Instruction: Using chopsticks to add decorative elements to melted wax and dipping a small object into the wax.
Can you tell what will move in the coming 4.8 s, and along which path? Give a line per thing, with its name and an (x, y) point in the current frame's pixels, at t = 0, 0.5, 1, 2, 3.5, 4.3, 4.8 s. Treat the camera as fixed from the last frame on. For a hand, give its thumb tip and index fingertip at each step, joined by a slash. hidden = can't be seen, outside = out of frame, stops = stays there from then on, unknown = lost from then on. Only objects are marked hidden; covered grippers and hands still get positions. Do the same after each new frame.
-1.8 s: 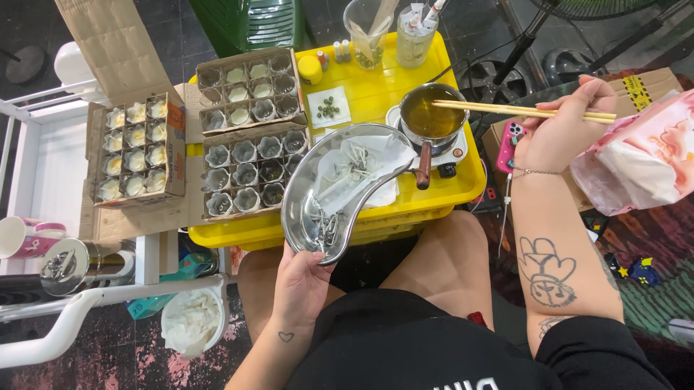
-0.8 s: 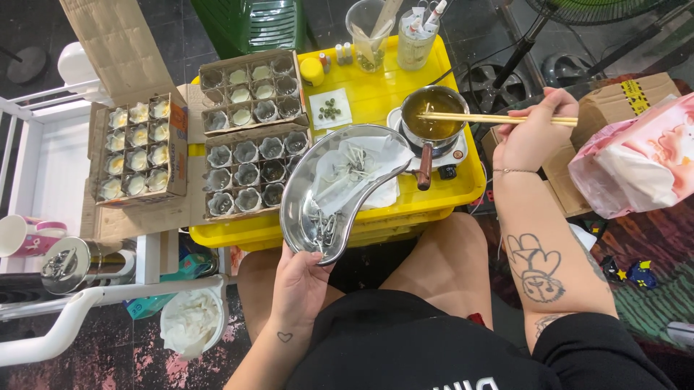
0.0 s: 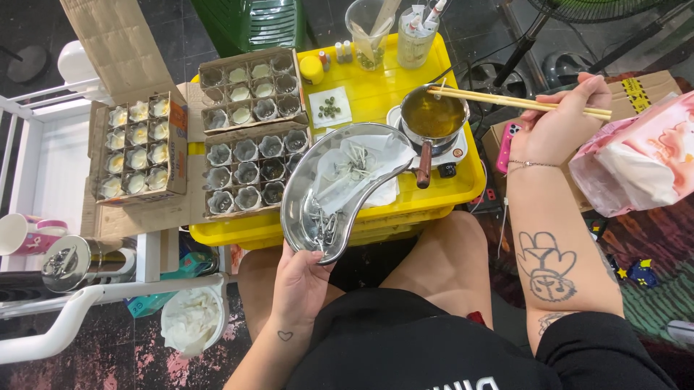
pair of wooden chopsticks: (519, 103) (517, 108) (517, 112) (450, 138) (513, 117) (504, 111) (507, 107)
small candle wick: (440, 89) (438, 97) (438, 105) (364, 153) hidden hidden hidden
right hand: (602, 80)/(582, 76) (592, 85)/(576, 82) (591, 85)/(576, 84) (487, 98)/(476, 99) (528, 87)/(516, 94) (526, 79)/(513, 88) (573, 73)/(550, 81)

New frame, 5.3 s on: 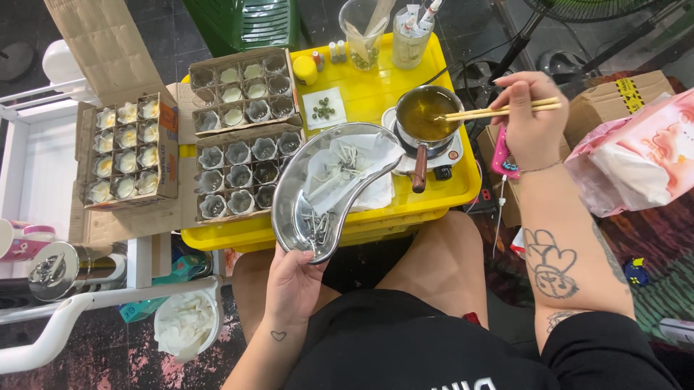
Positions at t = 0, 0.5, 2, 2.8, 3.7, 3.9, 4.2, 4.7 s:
pair of wooden chopsticks: (499, 110) (501, 109) (453, 117) (422, 99) (515, 82) (518, 89) (515, 95) (509, 103)
right hand: (516, 83)/(502, 85) (532, 83)/(510, 90) (427, 128)/(433, 121) (389, 111)/(397, 106) (580, 41)/(551, 55) (596, 56)/(564, 61) (601, 69)/(568, 73) (586, 72)/(555, 79)

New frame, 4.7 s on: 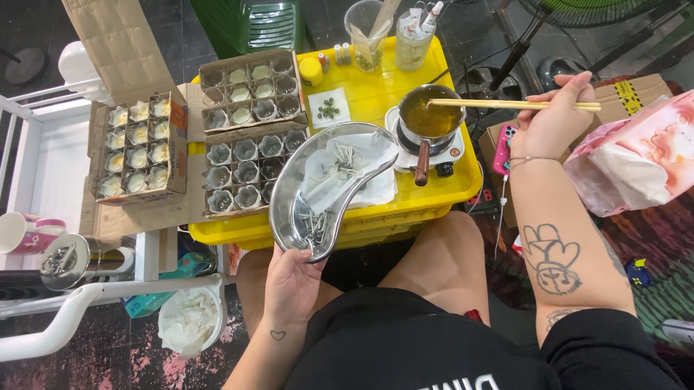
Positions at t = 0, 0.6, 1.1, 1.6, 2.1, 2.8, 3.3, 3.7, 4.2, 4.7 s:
pair of wooden chopsticks: (514, 104) (516, 104) (498, 109) (449, 143) (469, 149) (466, 172) (530, 119) (516, 103) (492, 138) (509, 135)
kidney-shaped steel tray: (323, 182) (327, 183) (330, 180) (323, 185) (326, 183) (336, 193) (326, 187) (327, 172) (330, 156) (319, 150)
small candle wick: (428, 104) (428, 106) (399, 114) (356, 162) hidden hidden hidden hidden hidden hidden
left hand: (305, 250)/(300, 219) (307, 251)/(302, 219) (309, 250)/(304, 217) (303, 257)/(299, 222) (304, 258)/(299, 221) (307, 269)/(302, 227) (302, 260)/(299, 224) (302, 240)/(300, 207) (302, 221)/(300, 193) (288, 216)/(288, 187)
right hand: (591, 74)/(560, 80) (595, 74)/(564, 80) (580, 72)/(547, 81) (481, 102)/(463, 116) (509, 130)/(485, 140) (507, 140)/(488, 159) (621, 105)/(580, 114) (531, 70)/(515, 92) (493, 123)/(482, 136) (516, 111)/(503, 123)

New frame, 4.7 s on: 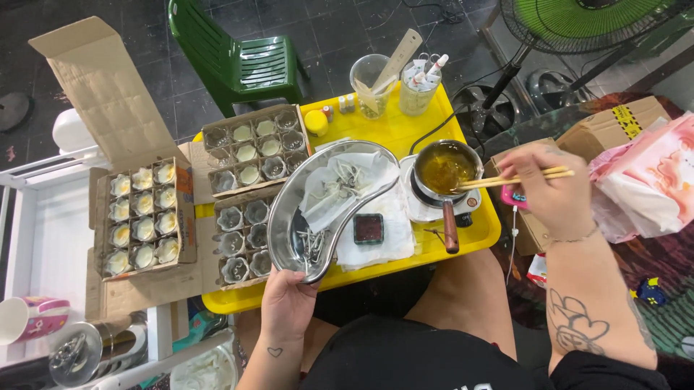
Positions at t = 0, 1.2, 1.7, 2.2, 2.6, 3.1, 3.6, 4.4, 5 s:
pair of wooden chopsticks: (512, 179) (492, 233) (506, 187) (495, 182) (494, 183) (490, 182) (489, 181) (488, 186) (494, 202)
kidney-shaped steel tray: (323, 202) (298, 237) (301, 240) (304, 245) (307, 244) (307, 243) (306, 242) (245, 247) (267, 246)
left hand: (299, 274)/(295, 242) (286, 315)/(282, 273) (288, 317)/(283, 275) (288, 320)/(283, 280) (292, 319)/(286, 280) (291, 319)/(285, 282) (290, 318)/(283, 280) (183, 318)/(209, 291) (209, 313)/(238, 289)
right hand: (517, 156)/(504, 166) (528, 182)/(508, 188) (567, 150)/(529, 166) (514, 145)/(503, 157) (511, 156)/(518, 145) (510, 160)/(523, 141) (513, 170)/(524, 151) (362, 233)/(347, 220) (512, 217)/(531, 189)

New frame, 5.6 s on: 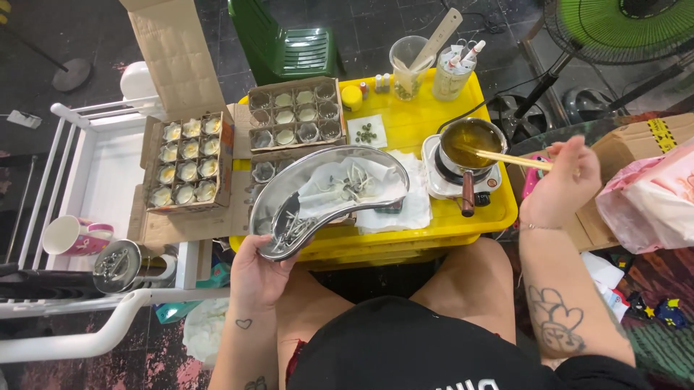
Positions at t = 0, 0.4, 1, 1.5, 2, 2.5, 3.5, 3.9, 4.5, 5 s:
pair of wooden chopsticks: (523, 161) (511, 131) (522, 145) (534, 150) (535, 146) (512, 149) (490, 151) (489, 149) (527, 155) (525, 138)
kidney-shaped steel tray: (320, 191) (321, 185) (369, 114) (409, 109) (410, 108) (325, 110) (175, 157) (180, 151) stops
left hand: (264, 234)/(287, 220) (270, 221)/(282, 211) (333, 134)/(334, 129) (366, 119)/(373, 118) (367, 122)/(374, 119) (269, 138)/(289, 129) (166, 203)/(170, 210) (173, 201)/(174, 206) (412, 217)/(413, 205) (455, 190)/(471, 193)
right hand: (584, 142)/(563, 148) (546, 92)/(541, 107) (543, 125)/(547, 130) (554, 135)/(557, 139) (557, 133)/(560, 137) (523, 136)/(533, 139) (495, 144)/(504, 145) (492, 142)/(498, 143) (526, 143)/(525, 149) (513, 135)/(512, 135)

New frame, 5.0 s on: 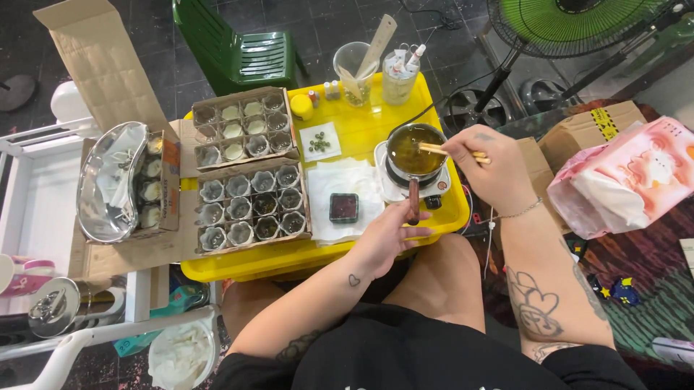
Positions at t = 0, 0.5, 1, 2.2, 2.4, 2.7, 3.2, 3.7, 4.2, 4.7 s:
pair of wooden chopsticks: (452, 153) (440, 159) (471, 153) (450, 166) (448, 153) (472, 140) (476, 155) (434, 171) (406, 187) (446, 197)
small saucepan with wooden handle: (416, 153) (414, 152) (415, 151) (417, 153) (417, 153) (414, 152) (396, 159) (355, 170) (328, 186) (319, 186)
left hand: (403, 202)/(420, 203) (418, 200)/(426, 204) (387, 194)/(377, 186) (418, 197)/(428, 199) (415, 195)/(427, 198) (411, 197)/(417, 201) (389, 203)/(392, 208) (349, 215)/(352, 221) (323, 231)/(329, 235) (313, 232)/(320, 238)
right hand: (447, 147)/(448, 146) (435, 149)/(433, 149) (467, 142)/(464, 143) (445, 155)/(443, 153) (446, 142)/(443, 143) (491, 124)/(480, 131) (502, 141)/(487, 148) (455, 160)/(445, 168) (429, 177)/(418, 183) (522, 202)/(490, 191)

